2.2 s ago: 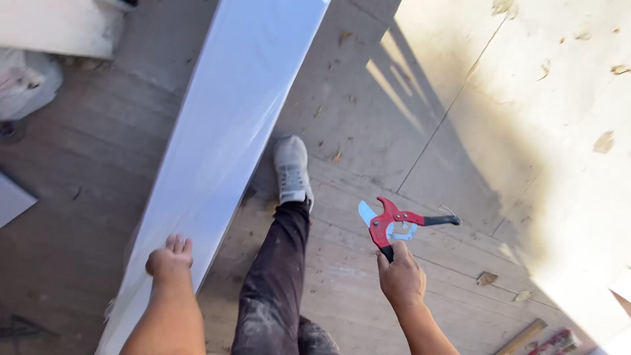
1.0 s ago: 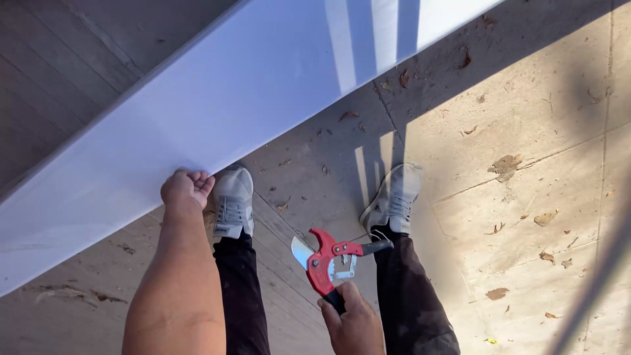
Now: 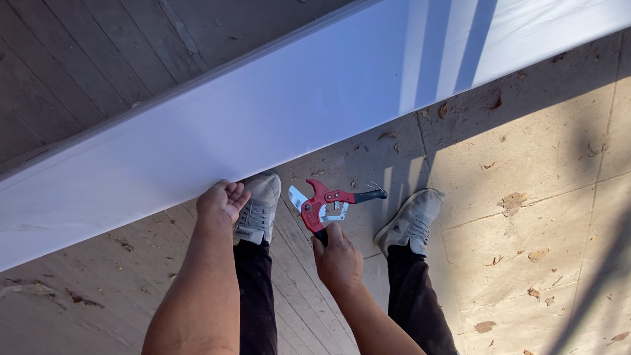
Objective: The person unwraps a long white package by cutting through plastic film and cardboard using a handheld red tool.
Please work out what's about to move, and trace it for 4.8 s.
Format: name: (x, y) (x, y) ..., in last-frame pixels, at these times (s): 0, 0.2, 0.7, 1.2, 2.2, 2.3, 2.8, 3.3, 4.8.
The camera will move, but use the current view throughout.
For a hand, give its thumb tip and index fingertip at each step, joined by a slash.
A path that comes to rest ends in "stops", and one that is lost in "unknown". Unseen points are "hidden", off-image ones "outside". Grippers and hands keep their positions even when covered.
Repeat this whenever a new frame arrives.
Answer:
red pipe cutter with black handles: (318, 205) (319, 211) (332, 174) (325, 161) (352, 154) (342, 152) (457, 122) (407, 124) (548, 225)
clear plastic wrapping film: (246, 118) (239, 122) (250, 118) (258, 115) (263, 110) (260, 113) (255, 111) (262, 100) (267, 67)
left hand: (224, 183)/(229, 184) (218, 180)/(219, 182) (211, 132)/(230, 147) (246, 129)/(254, 141) (263, 107)/(271, 122) (267, 106)/(274, 124) (269, 104)/(276, 120) (318, 93)/(319, 94) (326, 53)/(322, 58)
right hand: (314, 238)/(327, 238) (316, 245)/(327, 242) (325, 208)/(338, 209) (324, 197)/(334, 196) (356, 192)/(366, 185) (342, 191)/(354, 185) (438, 156)/(453, 156) (399, 164)/(411, 160) (540, 262)/(544, 262)

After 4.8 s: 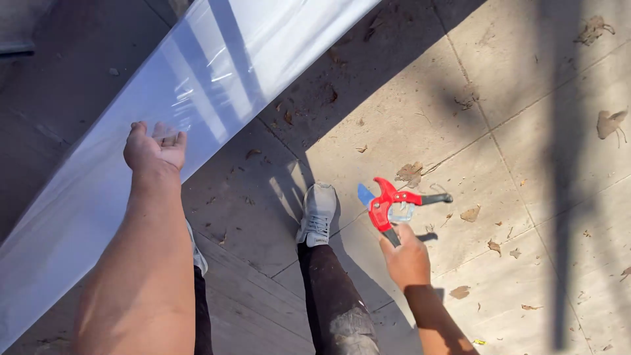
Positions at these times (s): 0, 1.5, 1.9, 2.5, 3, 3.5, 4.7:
red pipe cutter with black handles: (385, 203) (352, 22) outside (346, 54) outside outside (590, 26)
clear plastic wrapping film: (173, 118) (206, 43) (249, 23) outside outside outside outside
left hand: (128, 126)/(141, 125) (166, 60)/(176, 68) (206, 25)/(212, 39) (272, 3)/(281, 9) outside outside outside
right hand: (380, 240)/(389, 238) (360, 72)/(373, 64) (393, 39)/(408, 30) (356, 97)/(369, 87) (411, 37)/(426, 21) outside (585, 62)/(596, 66)

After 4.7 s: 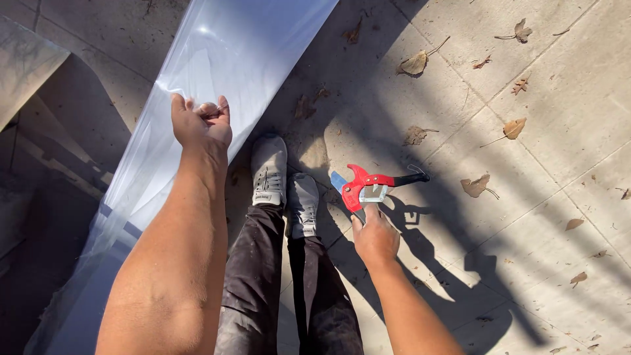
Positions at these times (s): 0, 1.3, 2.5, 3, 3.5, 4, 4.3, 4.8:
red pipe cutter with black handles: (358, 187) (423, 13) (328, 4) outside (316, 32) outside outside outside
clear plastic wrapping film: (192, 104) (190, 59) (234, 40) (231, 15) (224, 17) (220, 12) outside outside
left hand: (176, 94)/(186, 101) (183, 60)/(189, 57) (226, 45)/(233, 45) (194, 10)/(221, 20) (217, 5)/(228, 6) outside outside outside
right hand: (353, 219)/(366, 217) (417, 72)/(443, 66) (344, 51)/(357, 35) outside (324, 74)/(338, 67) outside outside outside

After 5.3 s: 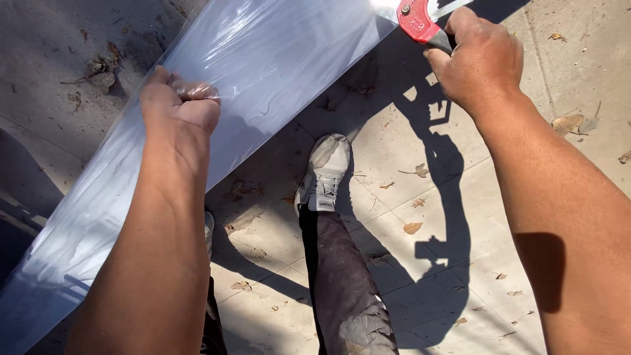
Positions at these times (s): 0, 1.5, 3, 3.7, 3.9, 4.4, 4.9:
red pipe cutter with black handles: (416, 14) (491, 6) outside outside outside outside outside
clear plastic wrapping film: (197, 94) (259, 39) outside outside outside outside outside
left hand: (163, 70)/(167, 79) (181, 48)/(194, 48) outside outside outside outside outside
right hand: (436, 48)/(456, 36) (486, 69)/(506, 65) outside outside outside outside outside

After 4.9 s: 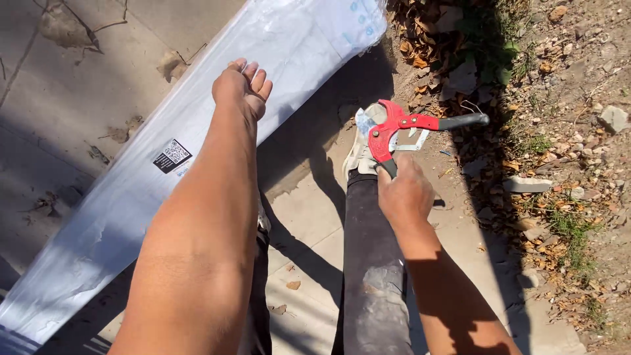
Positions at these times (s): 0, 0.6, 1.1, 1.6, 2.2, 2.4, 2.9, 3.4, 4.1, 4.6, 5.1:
red pipe cutter with black handles: (387, 127) (407, 47) (389, 35) outside (433, 37) (404, 33) (405, 22) (409, 7) (566, 69) (486, 143) (437, 178)
clear plastic wrapping film: (197, 133) (244, 82) (275, 61) (294, 40) (296, 38) (288, 39) (293, 47) (299, 39) (269, 6) (220, 37) (239, 59)
left hand: (235, 67)/(245, 60) (239, 53)/(242, 52) (311, 4)/(323, 10) (324, 9)/(329, 0) outside outside outside outside outside (271, 45)/(243, 47) (290, 11)/outside
right hand: (381, 173)/(396, 168) (396, 87)/(411, 86) (389, 78)/(404, 71) (437, 33)/(450, 23) (439, 77)/(452, 68) (406, 76)/(420, 70) (406, 66)/(419, 46) (418, 50)/(434, 42) (553, 108)/(572, 112) (480, 174)/(489, 178) (441, 231)/(445, 222)

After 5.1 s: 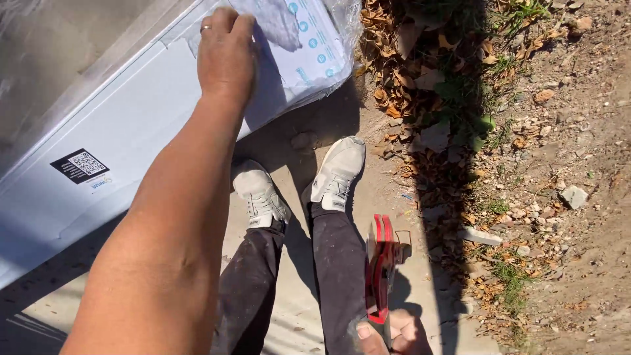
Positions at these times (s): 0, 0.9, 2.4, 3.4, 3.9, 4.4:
red pipe cutter with black handles: (380, 264) (350, 253) (372, 218) (383, 122) (379, 131) (364, 127)
clear plastic wrapping film: (168, 99) (188, 120) (214, 136) (220, 130) (225, 147) (213, 142)
left hand: (246, 46)/(249, 23) (299, 138)/(299, 136) (334, 146)/(318, 115) (305, 111)/(302, 110) (318, 120)/(307, 104) (281, 130)/(287, 123)
right hand: (367, 330)/(375, 319) (333, 312)/(352, 289) (366, 258)/(367, 255) (372, 160)/(384, 152) (373, 164)/(383, 156) (358, 157)/(369, 149)

